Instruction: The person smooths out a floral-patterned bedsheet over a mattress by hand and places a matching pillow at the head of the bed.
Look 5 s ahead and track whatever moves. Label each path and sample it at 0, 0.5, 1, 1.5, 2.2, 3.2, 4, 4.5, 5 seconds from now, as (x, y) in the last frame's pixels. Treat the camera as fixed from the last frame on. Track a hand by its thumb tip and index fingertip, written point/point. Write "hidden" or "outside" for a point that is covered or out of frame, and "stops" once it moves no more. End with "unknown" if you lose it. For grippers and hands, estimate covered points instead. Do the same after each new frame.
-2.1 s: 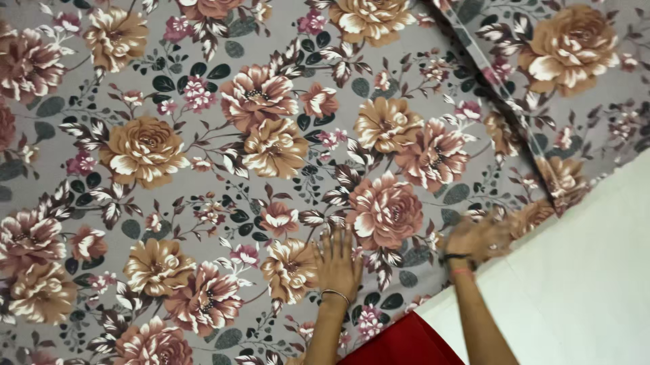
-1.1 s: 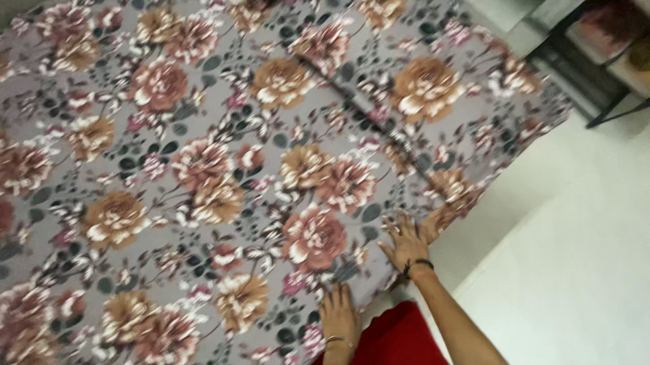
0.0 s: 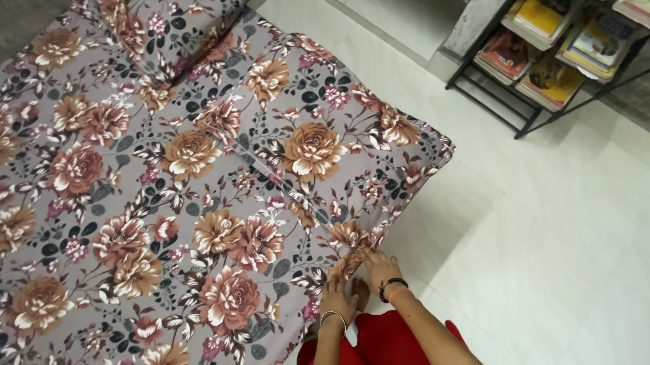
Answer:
grey floral pillow: (315, 148) (319, 151) (314, 152) (311, 145) (313, 138) (325, 115) (325, 119) (325, 122) (328, 129)
left hand: (356, 297)/(339, 276) (362, 266)/(350, 256) (355, 248)/(356, 245) (351, 244)/(351, 241) (344, 242)/(330, 220) (400, 180)/(384, 168) (419, 171)/(397, 153) (415, 175)/(399, 161) (385, 203)/(362, 188)
right hand: (368, 282)/(364, 253) (371, 286)/(367, 270) (367, 284)/(362, 263) (358, 251)/(353, 235) (356, 231)/(344, 212) (423, 150)/(406, 135) (429, 128)/(415, 117) (427, 132)/(418, 127) (417, 160)/(393, 142)

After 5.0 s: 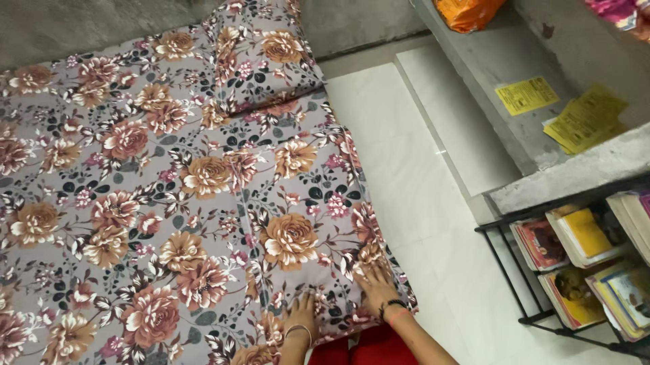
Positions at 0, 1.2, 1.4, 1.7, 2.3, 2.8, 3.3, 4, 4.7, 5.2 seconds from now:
grey floral pillow: (302, 229) (300, 206) (296, 197) (300, 191) (294, 180) (306, 195) (313, 216) (318, 210) (321, 199) (324, 200)
left hand: (319, 321)/(310, 293) (271, 184)/(262, 168) (256, 166)/(243, 159) (244, 164)/(235, 168) (232, 148)/(221, 146) (291, 181)/(276, 167) (309, 232)/(292, 215) (293, 294)/(270, 281) (293, 312)/(289, 317) (325, 297)/(315, 275)
right hand: (365, 304)/(355, 272) (308, 172)/(304, 161) (305, 140)/(308, 125) (287, 154)/(285, 139) (287, 156)/(287, 144) (329, 130)/(337, 122) (352, 205)/(362, 188) (364, 264)/(356, 239) (404, 294)/(390, 276) (418, 280)/(414, 259)

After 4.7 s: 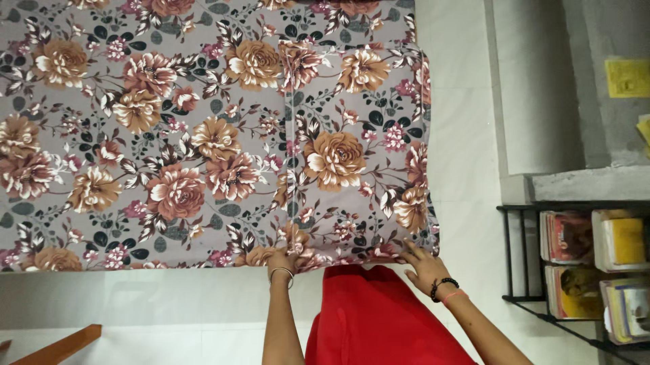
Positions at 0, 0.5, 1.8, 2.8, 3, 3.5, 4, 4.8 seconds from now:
grey floral pillow: (357, 152) (361, 155) (352, 159) (356, 162) (359, 161) (353, 158) (349, 161) (350, 163)
left hand: (294, 249)/(289, 251) (330, 249)/(328, 227) (340, 257)/(338, 240) (327, 223)/(317, 214) (327, 197)/(320, 175) (338, 140)/(330, 117) (331, 122)/(318, 76) (332, 126)/(317, 83)
right hand: (408, 273)/(400, 253) (424, 264)/(427, 243) (388, 255)/(384, 229) (385, 212)/(385, 194) (384, 184)/(384, 162) (375, 133)/(380, 111) (369, 97)/(379, 79) (365, 114)/(380, 83)

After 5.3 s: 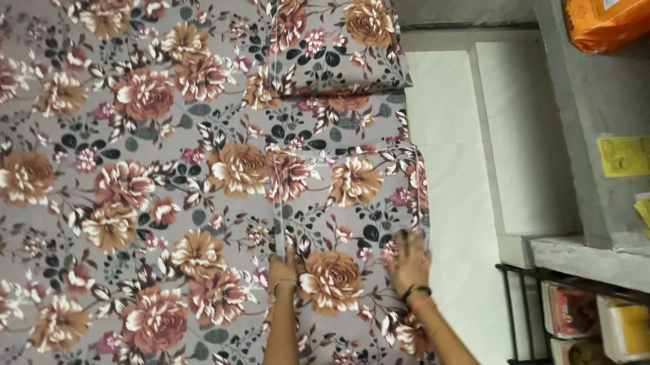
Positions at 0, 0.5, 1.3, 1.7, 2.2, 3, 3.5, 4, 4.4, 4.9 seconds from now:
grey floral pillow: (351, 264) (360, 265) (377, 251) (370, 251) (363, 244) (355, 254) (354, 262) (361, 255) (360, 261) (378, 248)
left hand: (294, 247)/(276, 252) (300, 300)/(286, 294) (318, 364)/(311, 358) outside/(305, 364) outside outside/(378, 355) outside/(356, 354) outside/(343, 354) outside/(275, 359) (316, 361)/(300, 346)
right hand: (387, 256)/(398, 232) (397, 325)/(390, 296) outside/(428, 345) outside (458, 360)/(474, 332) (447, 350)/(455, 326) outside/(417, 350) outside/(405, 345) (390, 356)/(392, 330) outside/(324, 357)

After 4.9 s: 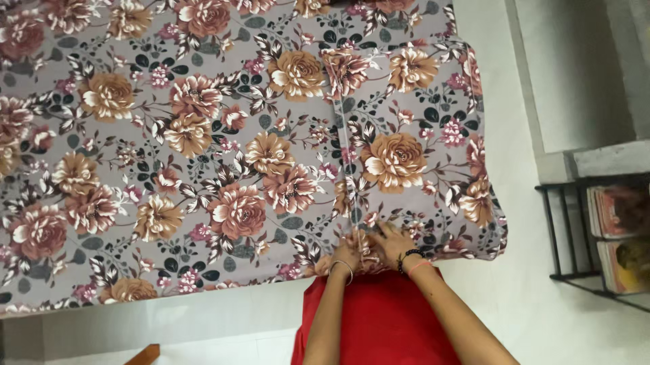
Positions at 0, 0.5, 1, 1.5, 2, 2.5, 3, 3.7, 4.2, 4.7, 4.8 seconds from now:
grey floral pillow: (414, 152) (400, 161) (393, 168) (395, 163) (411, 166) (460, 199) stops
left hand: (362, 244)/(346, 236) (346, 251)/(348, 241) (339, 273)/(344, 271) (326, 293)/(321, 271) (268, 292)/(275, 268) (216, 253)/(223, 229) (226, 227)/(230, 202) (250, 115)/(247, 93) (251, 38)/(241, 21) (255, 35)/(236, 17) (254, 34)/(234, 16)
right hand: (381, 254)/(371, 233) (365, 275)/(363, 248) (357, 271)/(361, 245) (338, 282)/(330, 261) (335, 276)/(340, 262) (261, 278)/(265, 249) (299, 205)/(314, 182) (308, 104)/(311, 82) (281, 50)/(284, 32) (267, 22)/(262, 11) (247, 16)/(241, 4)

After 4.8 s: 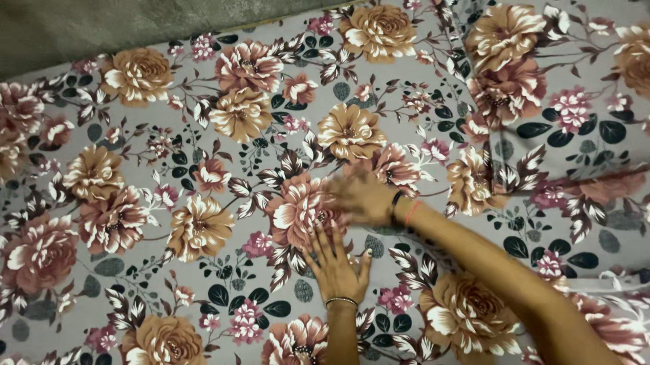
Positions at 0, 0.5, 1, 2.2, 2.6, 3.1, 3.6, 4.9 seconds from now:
left hand: (369, 251)/(332, 223) (356, 252)/(324, 228) (354, 264)/(330, 236) outside outside outside outside outside
right hand: (347, 207)/(334, 186) (310, 227)/(288, 205) (362, 327)/(365, 286) (411, 254)/(430, 228) outside/(374, 362) outside outside outside

